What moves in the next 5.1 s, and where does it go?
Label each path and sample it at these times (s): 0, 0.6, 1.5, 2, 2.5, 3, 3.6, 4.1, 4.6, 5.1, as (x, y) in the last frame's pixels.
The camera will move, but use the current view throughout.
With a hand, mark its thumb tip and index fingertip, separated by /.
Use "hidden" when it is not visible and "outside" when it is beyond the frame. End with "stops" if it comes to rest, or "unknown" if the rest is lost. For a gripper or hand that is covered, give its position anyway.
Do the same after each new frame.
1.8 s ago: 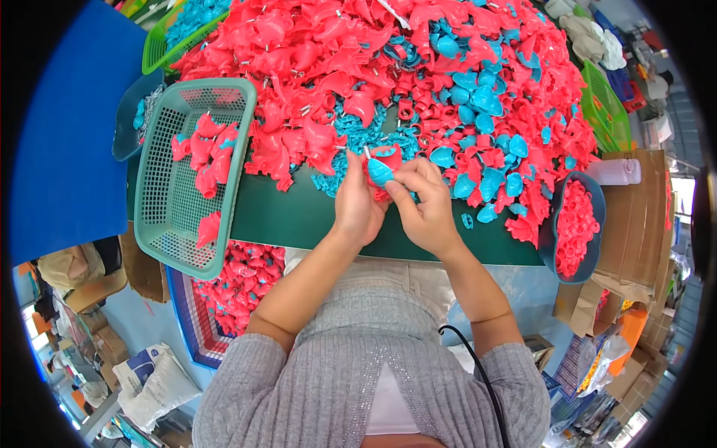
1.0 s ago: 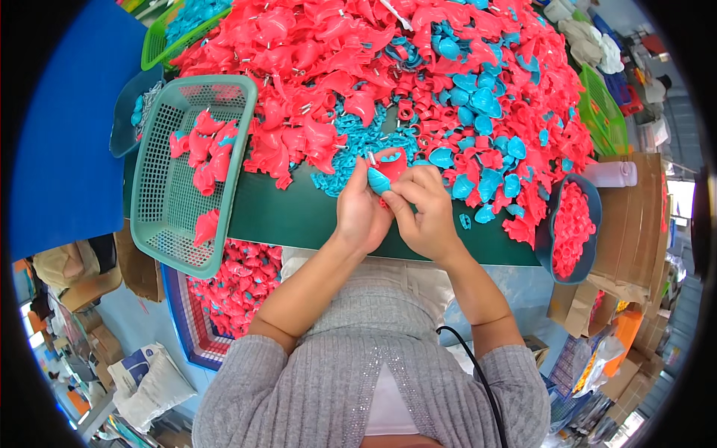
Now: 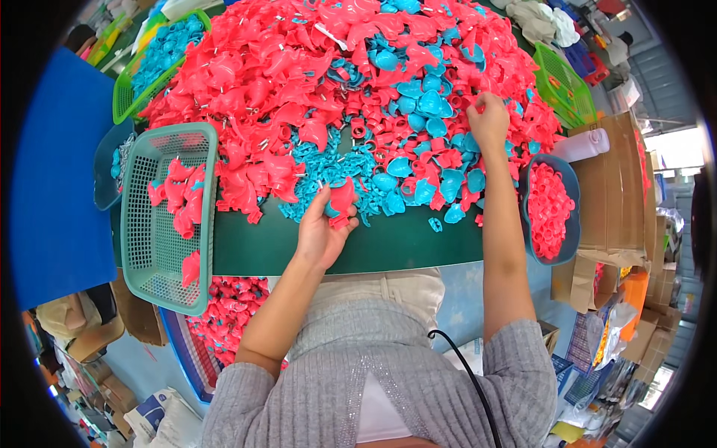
red toy body shell with metal pin: (342, 199) (334, 206) (346, 183) (342, 190) (352, 217) (358, 220) (349, 210) (320, 211) (290, 176) (305, 174)
blue oval belly piece: (330, 209) (323, 215) (330, 195) (329, 201) (344, 222) (353, 231) (334, 227) (303, 220) (293, 196) (304, 196)
red toy half shell: hidden (457, 126) (377, 189) (373, 203) (364, 217) (368, 219) (356, 210) (324, 212) (292, 174) (307, 172)
small red plastic ring: hidden hidden hidden hidden hidden hidden hidden hidden (352, 129) (328, 197)
left hand: (322, 187)/(343, 187) (317, 192)/(337, 193) (355, 187)/(346, 168) (313, 179)/(343, 172) (298, 191)/(362, 186) (316, 205)/(359, 186) (354, 219)/(354, 191) (313, 202)/(321, 196) (272, 171)/(297, 164) (278, 171)/(314, 163)
right hand: (468, 106)/(479, 105) (452, 127)/(454, 119) (393, 179)/(385, 169) (372, 220)/(370, 184) (367, 235)/(357, 206) (369, 239)/(359, 208) (357, 243)/(344, 209) (347, 174)/(344, 164) (354, 137)/(354, 123) (333, 208)/(337, 182)

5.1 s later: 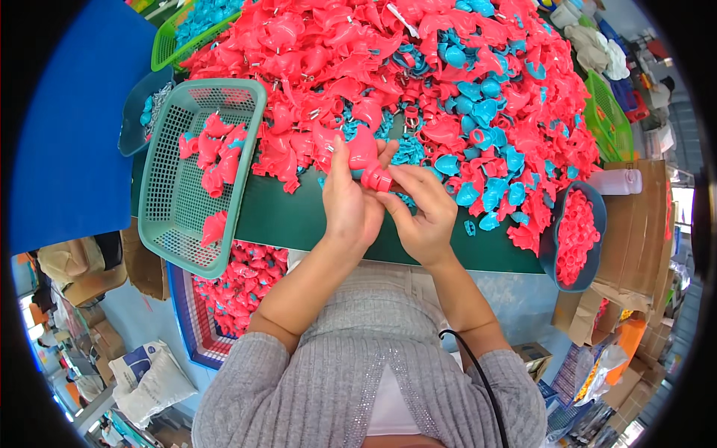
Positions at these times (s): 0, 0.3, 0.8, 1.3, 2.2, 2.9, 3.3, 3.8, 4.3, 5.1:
red toy body shell with metal pin: (362, 151) (362, 157) (214, 150) (211, 181) stops
blue oval belly piece: (356, 174) (292, 163) (209, 155) (213, 176) stops
red toy half shell: (364, 150) (364, 157) (220, 149) (211, 184) stops
red toy body shell with metal pin: (367, 111) (367, 111) (369, 108) (377, 142) (385, 186) (389, 199) (377, 180) (380, 181) (383, 163) (395, 166)
small blue spine strip: hidden hidden hidden hidden hidden hidden (378, 167) (382, 166) (383, 152) (396, 155)
blue oval belly piece: hidden hidden hidden hidden hidden hidden hidden (491, 144) (410, 175) (388, 176)
left hand: (334, 142)/(372, 142) (334, 150)/(367, 146) (187, 159)/(231, 121) (371, 156)/(362, 136) (394, 184)/(395, 178) (396, 200)/(399, 193) (382, 181)/(384, 173) (386, 178)/(388, 169) (398, 161)/(389, 151) (355, 156)/(396, 150)
right hand: (384, 192)/(395, 167) (374, 199)/(385, 176) (381, 127)/(367, 104) (391, 140)/(385, 132) (408, 179)/(407, 168) (403, 194)/(400, 183) (443, 139)/(446, 127) (480, 139)/(484, 137) (408, 186)/(410, 183) (395, 195)/(393, 185)

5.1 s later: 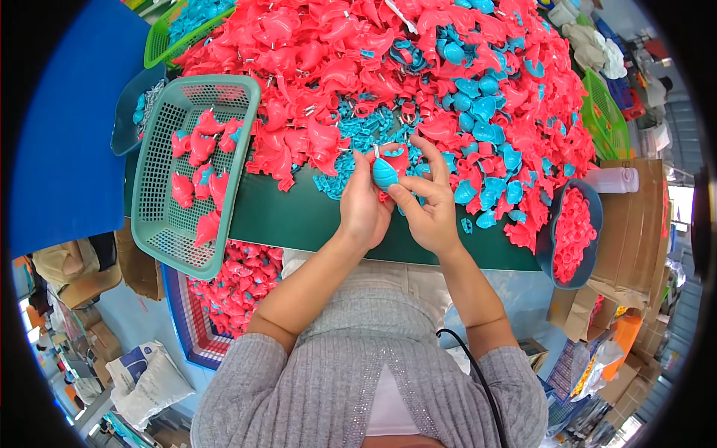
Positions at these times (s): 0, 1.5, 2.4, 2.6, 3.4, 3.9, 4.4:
red toy body shell with metal pin: (392, 164) (379, 156) (397, 181) (400, 186) (400, 191) (396, 193) (389, 203)
small blue spine strip: (392, 152) (373, 138) (399, 162) (399, 166) (405, 171) (399, 174) (397, 189)
blue oval belly piece: (384, 174) (367, 169) (386, 193) (388, 198) (377, 198) (376, 204) (368, 211)
red toy half shell: (439, 128) (415, 166) (404, 182) (407, 187) (406, 190) (401, 195) (392, 204)
left hand: (351, 153)/(392, 147) (340, 148)/(377, 134) (373, 174)/(402, 150) (376, 182)/(402, 156) (396, 200)/(403, 162) (410, 210)/(399, 164) (390, 203)/(390, 185)
right hand: (392, 193)/(390, 182) (424, 177)/(433, 140) (386, 216)/(412, 158) (386, 226)/(409, 161) (390, 230)/(416, 161) (396, 226)/(409, 169) (407, 193)/(396, 166)

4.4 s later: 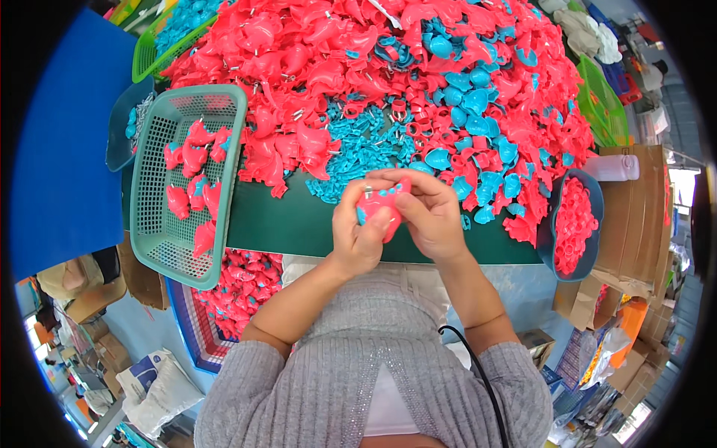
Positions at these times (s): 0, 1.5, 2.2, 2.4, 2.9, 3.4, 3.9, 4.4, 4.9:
red toy body shell with metal pin: (381, 206) (352, 155) (195, 158) (210, 169) stops
blue oval belly piece: (361, 215) (347, 176) (236, 168) (210, 167) stops
red toy half shell: (384, 207) (353, 152) (196, 158) (211, 174) stops
red toy body shell with metal pin: hidden hidden (370, 96) (365, 135) (389, 187) (388, 195) (392, 198) (393, 204) (367, 189)
left hand: (381, 207)/(380, 187) (321, 151)/(350, 142) (200, 158)/(230, 132) (301, 135)/(325, 132) (368, 165)/(394, 169) (357, 165)/(391, 174) (363, 165)/(396, 180) (367, 168)/(398, 190) (341, 165)/(373, 174)
right hand: (397, 195)/(385, 168) (371, 192)/(380, 166) (377, 112)/(382, 103) (385, 147)/(387, 139) (386, 192)/(389, 184) (396, 187)/(396, 174) (396, 180)/(399, 177) (388, 177)/(391, 175) (461, 152)/(470, 146)

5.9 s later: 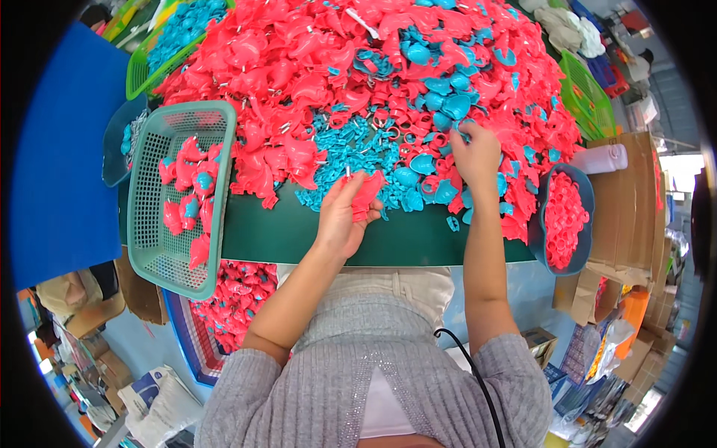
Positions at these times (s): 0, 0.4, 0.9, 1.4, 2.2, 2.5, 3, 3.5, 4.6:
red toy body shell with metal pin: (365, 194) (353, 175) (365, 180) (366, 177) (373, 188) (369, 182) (336, 190) (356, 186) (373, 210)
blue oval belly piece: (463, 134) (383, 172) (356, 185) (357, 186) (358, 197) (356, 192) (325, 202) (344, 200) (359, 215)
small blue spine strip: hidden hidden hidden hidden hidden hidden hidden (374, 166) (372, 190)
left hand: (359, 173)/(365, 176) (364, 167)/(357, 163) (314, 169)/(359, 163) (321, 173)/(361, 163) (343, 176)/(370, 166) (339, 177)/(366, 165) (316, 180)/(333, 174) (336, 173)/(354, 168) (358, 189)/(376, 183)
right hand: (449, 135)/(456, 134) (380, 198)/(381, 183) (370, 196)/(375, 192) (370, 197)/(373, 195) (371, 207)/(375, 205) (369, 203)/(373, 200) (394, 138)/(390, 129) (379, 168)/(382, 157) (381, 194)/(379, 178)

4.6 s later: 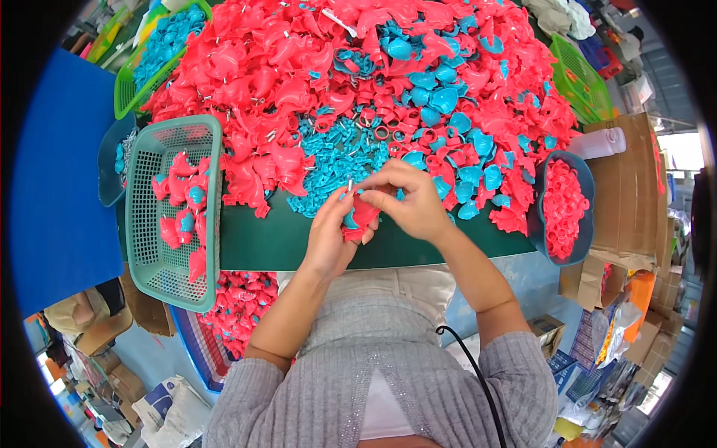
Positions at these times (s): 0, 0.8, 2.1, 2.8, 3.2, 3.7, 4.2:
red toy body shell with metal pin: (363, 213) (348, 190) (358, 209) (357, 208) (354, 212) (341, 203) (339, 218)
blue oval belly piece: (350, 220) (333, 201) (352, 216) (348, 212) (349, 217) (338, 215) hidden
small blue spine strip: (361, 193) (345, 171) hidden hidden hidden hidden (337, 201)
red toy half shell: (494, 120) (488, 118) (356, 214) (358, 213) (354, 215) (337, 206) (341, 220)
left hand: (345, 193)/(364, 185) (322, 177)/(350, 170) (328, 194)/(358, 174) (355, 211)/(359, 179) (345, 211)/(354, 177) (356, 205)/(346, 178) (333, 205)/(339, 197)
right hand: (370, 196)/(366, 181) (476, 135)/(477, 122) (363, 241)/(359, 189) (372, 235)/(356, 185) (371, 234)/(352, 187) (362, 229)/(341, 184) (351, 197)/(341, 193)

